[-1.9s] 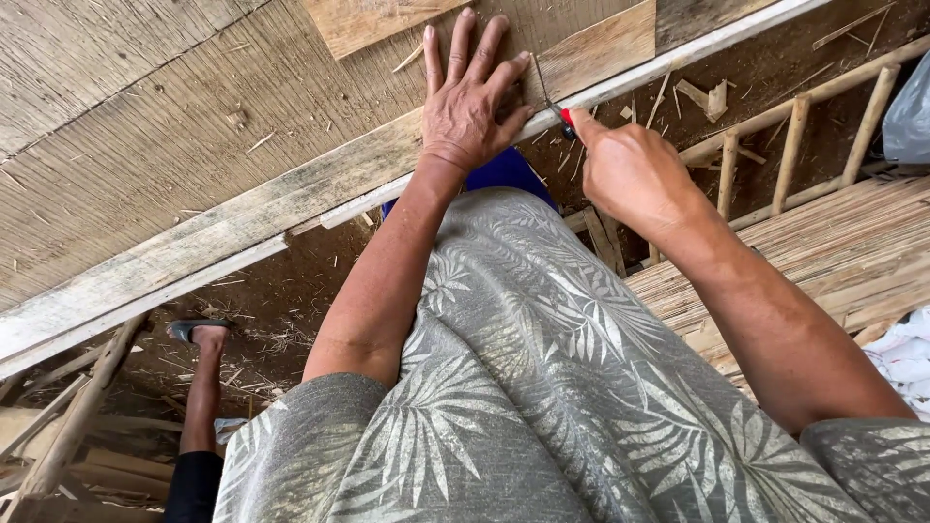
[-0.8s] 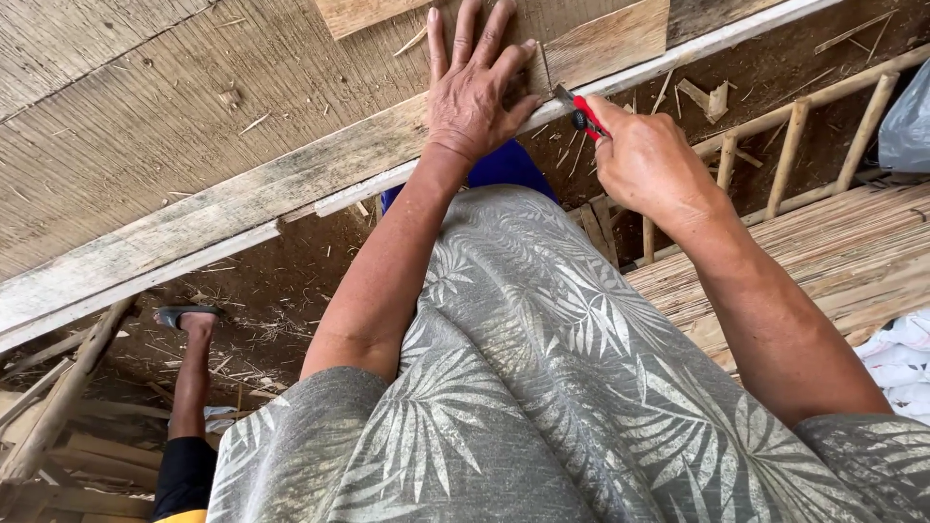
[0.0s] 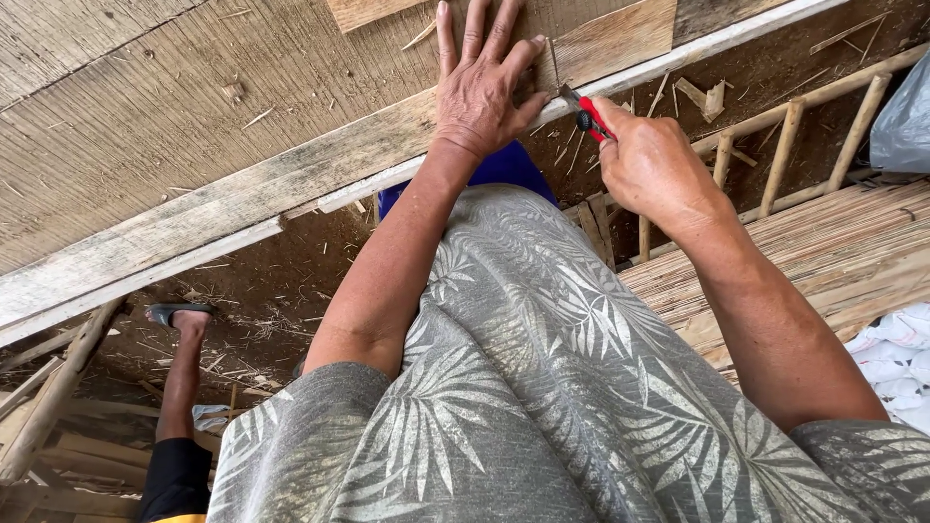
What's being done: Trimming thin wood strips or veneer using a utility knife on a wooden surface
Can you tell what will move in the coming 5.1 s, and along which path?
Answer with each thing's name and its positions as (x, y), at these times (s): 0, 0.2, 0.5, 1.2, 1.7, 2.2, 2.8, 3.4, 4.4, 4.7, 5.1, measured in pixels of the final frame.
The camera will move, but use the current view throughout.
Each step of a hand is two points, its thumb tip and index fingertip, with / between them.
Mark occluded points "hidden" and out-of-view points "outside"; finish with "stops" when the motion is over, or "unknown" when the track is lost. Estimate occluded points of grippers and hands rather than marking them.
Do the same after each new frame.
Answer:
red utility knife: (590, 115) (584, 115) (583, 114) (587, 94) (600, 98) (591, 99) (593, 113) (639, 53) outside outside outside
short tan veneer piece: (616, 42) (616, 42) (616, 42) (616, 42) (616, 42) (616, 42) (616, 42) (616, 42) outside outside (621, 30)
right hand: (605, 144)/(598, 97) (605, 148)/(595, 103) (602, 143)/(598, 100) (617, 109)/(586, 96) (636, 104)/(595, 110) (610, 130)/(600, 82) (620, 139)/(604, 92) (637, 71)/(652, 82) outside (702, 11)/outside (633, 8)/outside

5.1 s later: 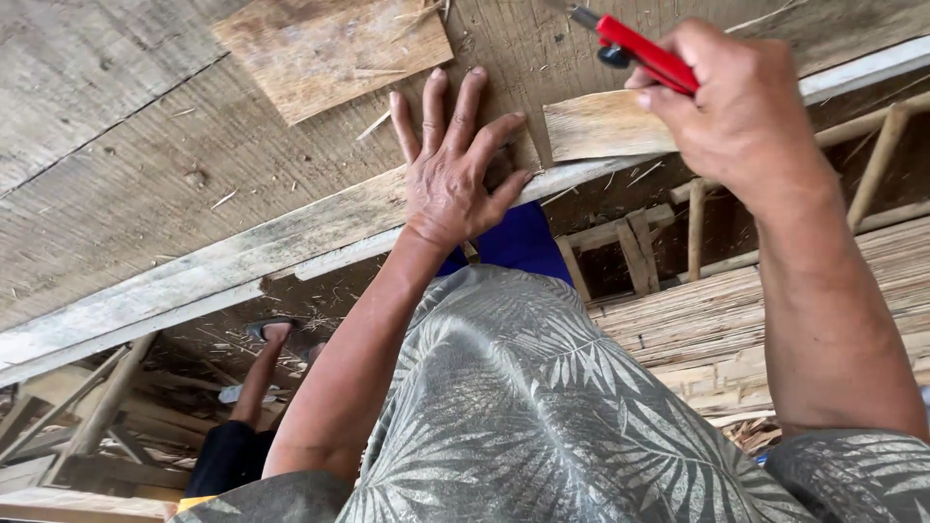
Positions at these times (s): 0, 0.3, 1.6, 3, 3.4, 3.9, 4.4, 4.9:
red utility knife: (639, 51) (618, 51) (659, 83) (612, 181) (625, 165) (644, 107) (595, 190) (587, 196)
short tan veneer piece: (610, 125) (585, 134) (600, 122) stops
left hand: (531, 170)/(517, 116) (532, 170)/(521, 115) (531, 171)/(538, 115) (535, 165)/(525, 116) (533, 170)/(526, 115) (537, 170)/(509, 126) (536, 171)/(511, 123) (537, 166)/(514, 117)
right hand: (634, 89)/(653, 77) (606, 90)/(628, 79) (658, 80)/(676, 57) (634, 192)/(622, 166) (638, 169)/(630, 144) (629, 127)/(639, 107) (635, 204)/(596, 171) (626, 219)/(592, 175)

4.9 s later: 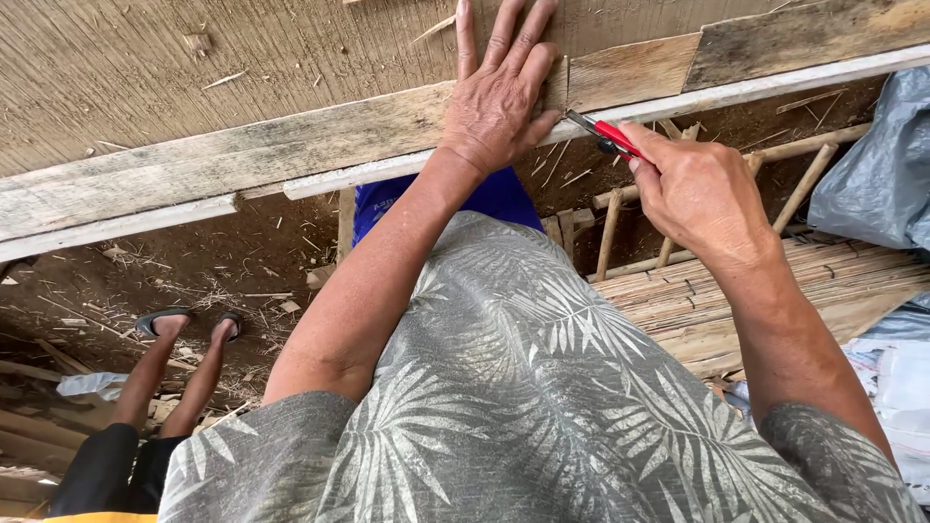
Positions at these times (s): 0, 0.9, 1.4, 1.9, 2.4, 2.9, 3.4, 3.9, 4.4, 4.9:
red utility knife: (612, 137) (601, 138) (605, 117) (663, 93) (618, 67) (620, 66) (614, 62) (622, 39) (648, 19) (649, 19)
short tan veneer piece: (632, 71) (632, 71) (632, 71) (632, 71) (610, 81) (604, 81) (606, 84) (610, 83) (611, 81) (615, 73)
left hand: (556, 112)/(548, 57) (551, 89)/(546, 63) (559, 107)/(542, 60) (560, 111)/(546, 52) (553, 112)/(544, 55) (554, 113)/(544, 57) (551, 117)/(541, 59) (550, 117)/(546, 57) (560, 105)/(544, 61) (563, 100)/(542, 63)
right hand: (644, 159)/(620, 117) (642, 165)/(611, 127) (656, 131)/(618, 107) (663, 121)/(681, 114) (611, 67)/(621, 74) (610, 64)/(624, 60) (617, 64)/(627, 53) (620, 68)/(638, 44) (624, 53)/(649, 8) (629, 46)/(654, 10)

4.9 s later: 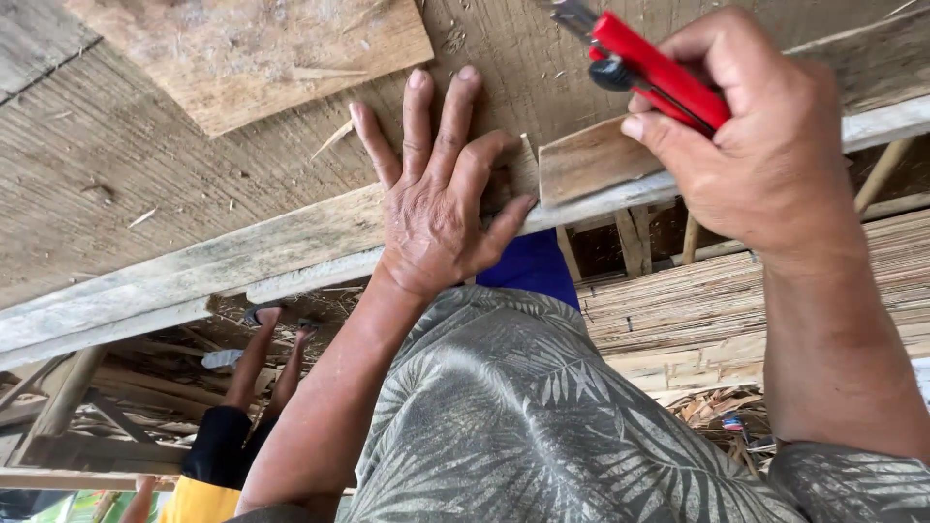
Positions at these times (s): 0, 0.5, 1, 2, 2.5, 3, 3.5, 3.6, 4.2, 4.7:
red utility knife: (650, 73) (608, 85) (609, 72) (636, 88) (828, 24) (758, 63) (750, 54) (754, 48) (741, 69) (554, 114)
short tan veneer piece: (599, 160) (587, 153) (594, 153) (600, 141) (633, 123) (633, 123) (633, 123) (633, 123) (633, 123) hidden
long pale veneer strip: (269, 245) (269, 245) (269, 245) (269, 245) (244, 236) (233, 238) (200, 245) (202, 245) (150, 263) (194, 189)
left hand: (533, 192)/(507, 137) (536, 199)/(526, 133) (530, 200)/(542, 123) (536, 186)/(527, 123) (527, 185)/(531, 124) (503, 174)/(548, 114) (485, 188)/(469, 139) (471, 191)/(447, 148) (344, 212)/(299, 182) (36, 269)/outside
right hand: (623, 112)/(656, 61) (626, 105)/(637, 93) (629, 114)/(657, 108) (623, 108)/(646, 101) (792, 53)/(817, 59) (725, 83)/(771, 62) (727, 68)/(771, 65) (731, 71)/(770, 63) (730, 101)/(757, 77) (552, 136)/(573, 130)

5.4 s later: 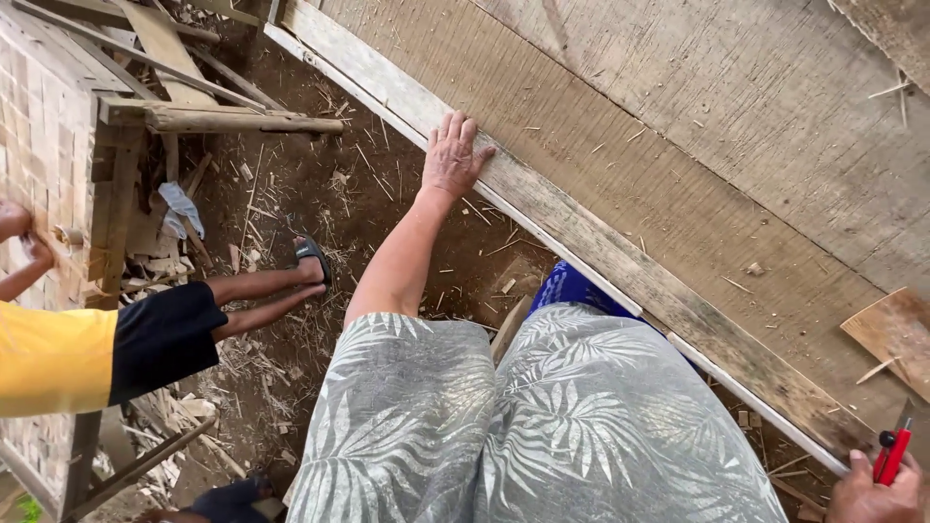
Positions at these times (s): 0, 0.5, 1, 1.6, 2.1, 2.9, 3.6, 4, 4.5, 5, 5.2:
red utility knife: (894, 450) (867, 432) (756, 351) (751, 362) (717, 315) (656, 232) outside outside outside outside outside
long pale veneer strip: (538, 203) (522, 191) (450, 132) (421, 104) (428, 109) (388, 71) outside outside outside (328, 15) (333, 27)
left hand: (495, 147)/(474, 122) (442, 99)/(415, 73) (359, 40)/(340, 22) (354, 37)/(327, 15) (328, 21)/(320, 14) (320, 6)/(302, 2) outside outside outside (316, 14)/outside (318, 20)/outside
right hand: (857, 453)/(882, 462) (829, 427)/(870, 437) (724, 350)/(743, 354) (710, 378)/(728, 387) unknown

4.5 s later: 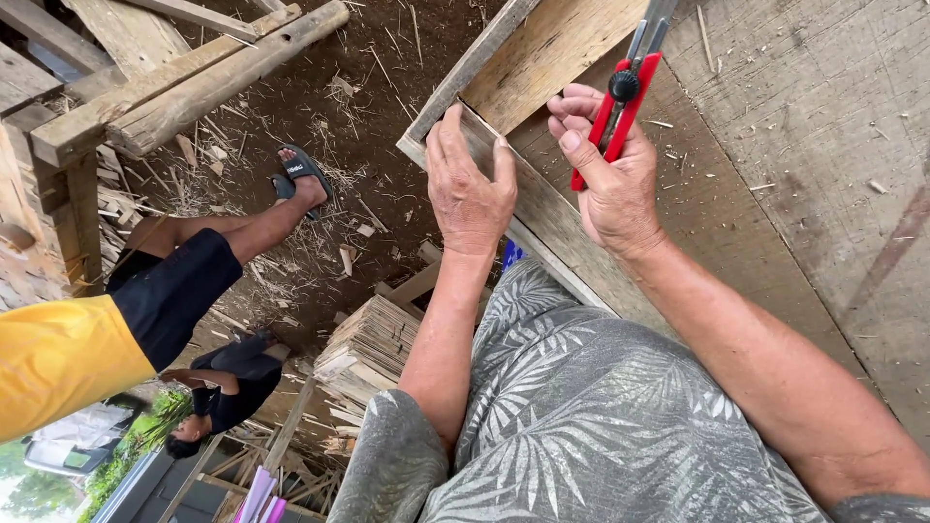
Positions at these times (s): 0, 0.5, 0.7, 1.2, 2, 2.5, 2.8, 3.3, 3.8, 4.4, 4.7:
red utility knife: (618, 102) (561, 143) (531, 156) (508, 143) (478, 120) (492, 111) (522, 109) (510, 139) (497, 136) (502, 150) (512, 159)
long pale veneer strip: (589, 259) (575, 250) (575, 262) (582, 280) stops
left hand: (499, 138)/(455, 105) (500, 143)/(457, 106) (498, 145)/(463, 104) (503, 146)/(466, 110) (547, 162)/(481, 119) (546, 162)/(478, 116) (545, 161)/(478, 116) (528, 159)/(474, 116) (525, 157)/(473, 116) (509, 164)/(475, 116) (488, 152)/(472, 115)
right hand: (563, 132)/(567, 109) (563, 175)/(562, 128) (553, 193)/(541, 142) (535, 173)/(518, 125) (492, 135)/(493, 98) (508, 124)/(509, 80) (543, 134)/(531, 101) (534, 175)/(520, 127) (532, 177)/(507, 129) (533, 192)/(514, 142) (537, 203)/(525, 156)

